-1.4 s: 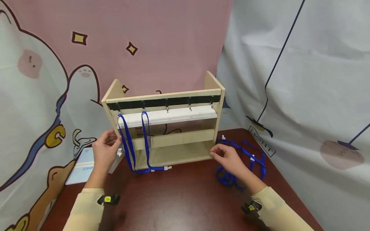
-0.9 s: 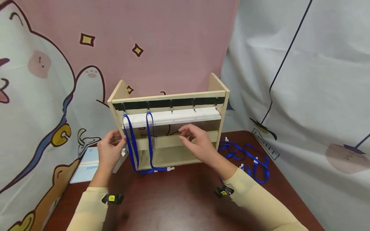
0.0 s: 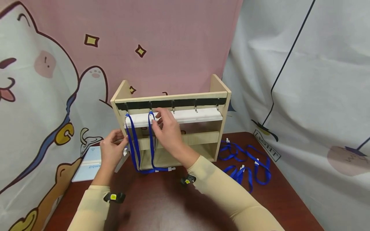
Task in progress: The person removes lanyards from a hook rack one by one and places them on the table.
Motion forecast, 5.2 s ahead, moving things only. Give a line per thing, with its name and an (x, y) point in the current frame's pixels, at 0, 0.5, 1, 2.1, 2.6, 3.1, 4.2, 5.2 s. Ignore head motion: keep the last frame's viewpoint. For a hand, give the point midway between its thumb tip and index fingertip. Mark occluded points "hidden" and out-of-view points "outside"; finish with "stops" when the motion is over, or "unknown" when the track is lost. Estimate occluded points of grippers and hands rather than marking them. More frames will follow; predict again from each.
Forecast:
blue lanyard with white clip: (152, 148) (154, 147) (161, 146) (206, 131) (217, 128) (218, 126) (204, 152) (205, 173)
right hand: (157, 116) (157, 116) (158, 111) (211, 90) (226, 85) (228, 87) (213, 120) (212, 142)

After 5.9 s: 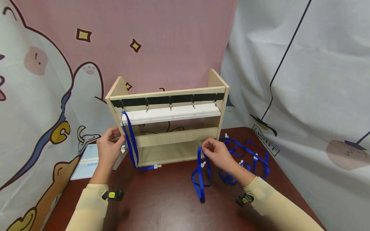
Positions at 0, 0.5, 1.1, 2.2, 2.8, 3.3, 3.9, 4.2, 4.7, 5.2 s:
blue lanyard with white clip: (201, 178) (202, 180) (201, 181) (198, 187) stops
right hand: (206, 149) (205, 157) (205, 165) (204, 163) (192, 155) (151, 135) (132, 122) (128, 117) stops

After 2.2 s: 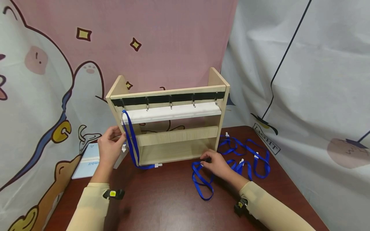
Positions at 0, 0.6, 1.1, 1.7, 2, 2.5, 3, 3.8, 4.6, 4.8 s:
blue lanyard with white clip: (134, 145) (134, 145) (134, 145) (134, 145) (134, 145) (133, 147) (133, 146) (141, 140) (156, 137) (163, 128)
right hand: (205, 162) (193, 154) (152, 134) (133, 121) (128, 116) (128, 113) (128, 114) (132, 106) (151, 93) (159, 87)

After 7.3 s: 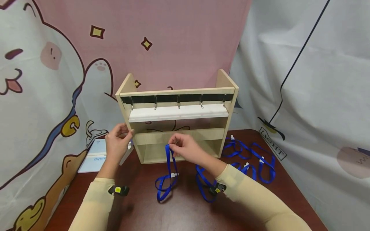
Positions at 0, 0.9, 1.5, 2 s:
blue lanyard with white clip: (168, 179) (169, 186) stops
right hand: (173, 147) (172, 166) (168, 172) (166, 173)

